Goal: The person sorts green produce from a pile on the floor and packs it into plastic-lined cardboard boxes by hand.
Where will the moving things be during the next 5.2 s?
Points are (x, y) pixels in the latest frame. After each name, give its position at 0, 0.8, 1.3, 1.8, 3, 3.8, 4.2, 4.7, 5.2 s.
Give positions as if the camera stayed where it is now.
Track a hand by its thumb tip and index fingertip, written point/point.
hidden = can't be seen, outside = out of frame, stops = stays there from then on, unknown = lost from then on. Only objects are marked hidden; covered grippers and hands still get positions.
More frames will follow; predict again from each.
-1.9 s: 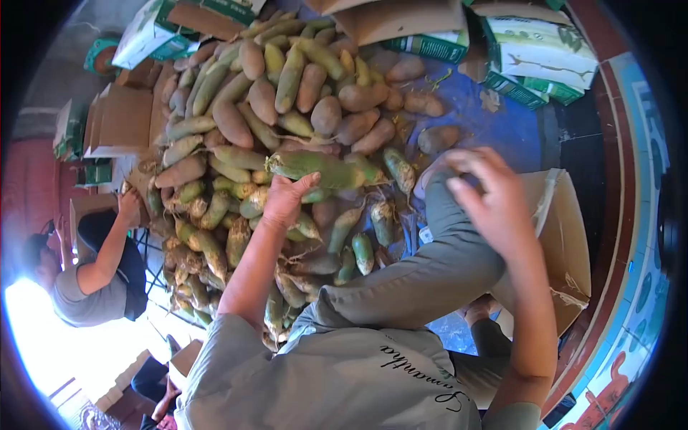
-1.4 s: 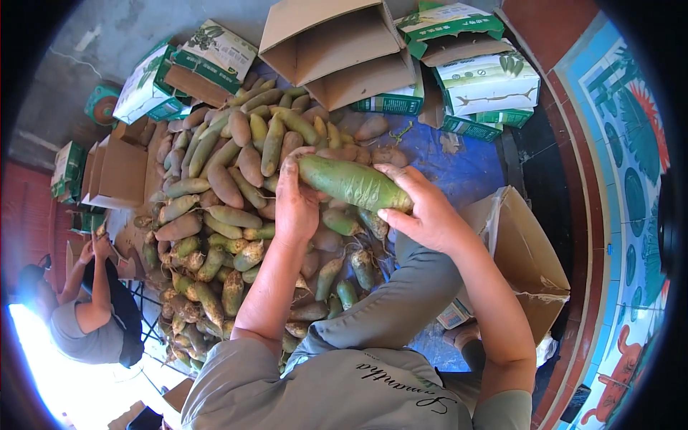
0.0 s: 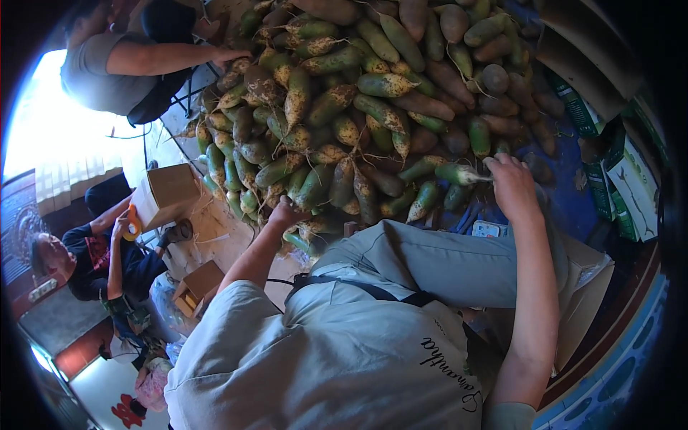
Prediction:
long green radish: (458, 173) (459, 192) stops
short green radish with pale tip: hidden (284, 221) (296, 186) (479, 145) (592, 178) (537, 175) (480, 179) (476, 187) (463, 161)
left hand: (311, 220)/(286, 201) (321, 236)/(306, 217) (296, 197)/(293, 208) (434, 204)/(441, 188) (581, 123)/(583, 139) (499, 139)/(487, 126) (313, 135)/(304, 120) (293, 116)/(273, 111) (329, 113)/(328, 88)
right hand: (496, 182)/(491, 165) (500, 201)/(500, 186) (498, 192)/(497, 177) (489, 146)/(452, 142) (584, 216)/(624, 197) (538, 207)/(561, 188) (492, 205)/(501, 181) (487, 211)/(494, 194) (470, 191)/(466, 177)

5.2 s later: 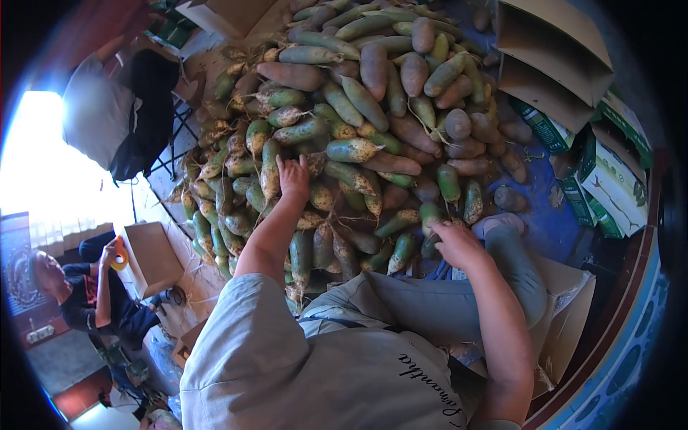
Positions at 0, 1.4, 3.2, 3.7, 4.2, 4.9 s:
short green radish with pale tip: (431, 218) hidden (431, 240) stops
plump green radish with thin root: (353, 150) (601, 288) hidden hidden hidden hidden
green radish with speckled yellow end: (351, 177) (351, 177) (351, 177) (364, 198) (376, 218) (500, 189)
left hand: (305, 180)/(301, 156) (599, 252)/(607, 242) (547, 288)/(560, 275) (338, 181)/(343, 162) (378, 236)/(382, 204) (481, 176)/(478, 151)
right hand: (440, 245)/(436, 232) (594, 354)/(620, 334) (530, 315)/(533, 308) (541, 335)/(545, 332) (551, 336)/(555, 332) (500, 236)/(531, 192)

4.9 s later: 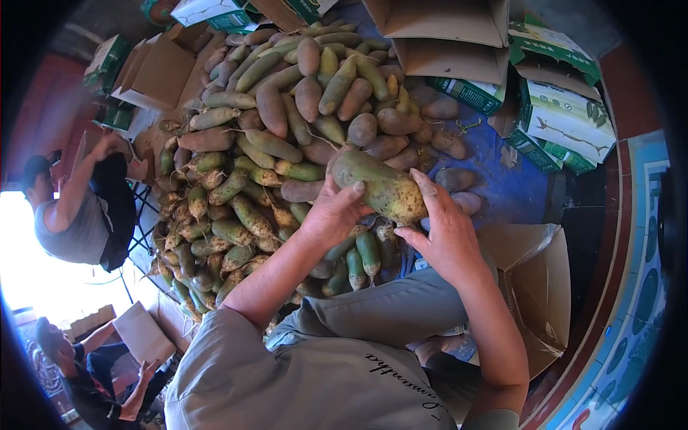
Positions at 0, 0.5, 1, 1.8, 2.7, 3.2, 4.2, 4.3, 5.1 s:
green radish with speckled yellow end: (377, 186) (395, 205) (415, 203) (602, 286) hidden hidden hidden hidden hidden
left hand: (356, 180)/(360, 154) (351, 165)/(381, 171) (371, 161)/(391, 174) (361, 179)/(366, 164) (529, 318)/(549, 306) (303, 222)/(302, 215) (291, 224)/(285, 211) (292, 226)/(285, 212) (278, 214)/(276, 211)
right hand: (406, 230)/(421, 173) (417, 227)/(422, 204) (434, 214)/(441, 186) (585, 271)/(562, 263) (496, 312)/(498, 297) (509, 312)/(508, 305) (526, 319)/(528, 314) stops

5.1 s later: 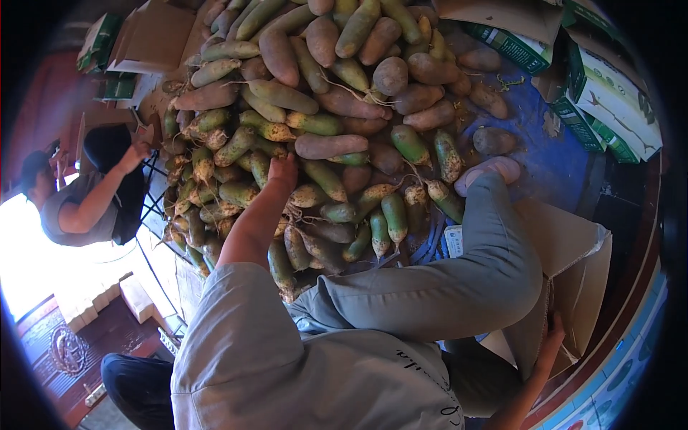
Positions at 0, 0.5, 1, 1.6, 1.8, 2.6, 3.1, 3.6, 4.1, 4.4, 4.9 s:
tapered green and yellow radish: (270, 148) (272, 154) (343, 128) (388, 149) (353, 182) (342, 187) (342, 187) (342, 187) (342, 187) (342, 187) hidden
thick smooth green radish: hidden hidden hidden hidden hidden (249, 223) (249, 223) (249, 223) (249, 223) (243, 238) (327, 234)
left hand: (295, 171)/(293, 167) (293, 174)/(294, 168) (278, 95)/(287, 103) (327, 75)/(341, 91) (322, 143)/(328, 152) (257, 256)/(249, 247) (251, 252)/(241, 241) (247, 222)/(228, 219) (244, 224)/(234, 218) (241, 220)/(250, 226) (365, 169)/(386, 169)
right hand: (547, 318)/(552, 314) (546, 319)/(550, 312) (589, 319)/(594, 309) (484, 241)/(512, 189) (488, 236)/(501, 203) (504, 229)/(507, 204) (502, 229)/(502, 207) (501, 230)/(501, 208) (496, 230)/(497, 209) (491, 224)/(490, 203) (393, 227)/(361, 174)

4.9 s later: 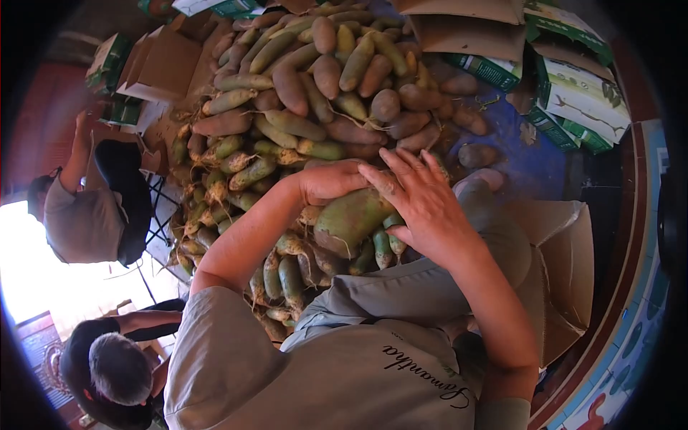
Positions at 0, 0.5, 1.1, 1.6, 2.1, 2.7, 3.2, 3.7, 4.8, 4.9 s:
thick smooth green radish: (353, 218) (378, 195) (375, 186) (376, 190) (535, 206) (455, 426) (442, 392) (438, 366) hidden hidden
left hand: (376, 172)/(390, 176) (354, 202)/(357, 173) (340, 165)/(353, 166) (345, 158)/(345, 165) (332, 183)/(325, 160) (279, 153)/(269, 153) unknown
right hand: (402, 216)/(379, 168) (410, 216)/(411, 174) (396, 208)/(413, 194) (411, 181)/(404, 211) (581, 264)/(550, 254) (451, 428)/(450, 414) (435, 398)/(433, 388) (427, 360)/(428, 365) (574, 389)/(582, 380) (574, 363)/(581, 353)

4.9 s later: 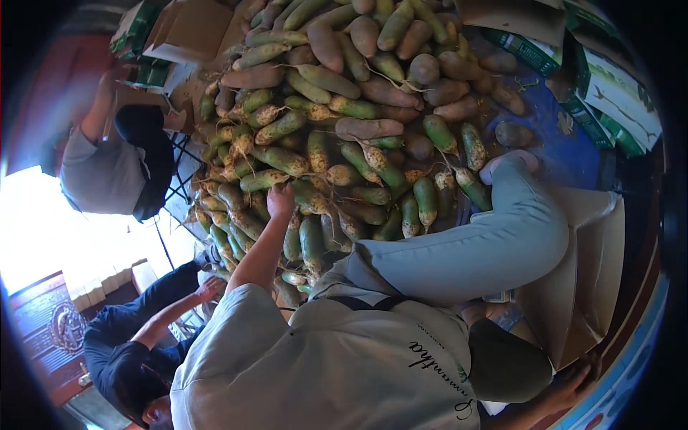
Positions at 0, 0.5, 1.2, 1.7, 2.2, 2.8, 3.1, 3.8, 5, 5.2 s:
stout dull green radish: (308, 197) (308, 197) (308, 180) (309, 166) (507, 94) (634, 147) (648, 182) (652, 248) (537, 256) (533, 258)
left hand: (291, 185)/(283, 187) (297, 184)/(291, 179) (326, 197)/(329, 195) (297, 151)/(289, 159) (443, 198)/(468, 172) (618, 69)/(621, 77) unknown
right hand: (591, 368)/(598, 358) (589, 327)/(599, 317) (577, 335)/(583, 324) (575, 285)/(578, 271) (524, 91)/(492, 76) unknown

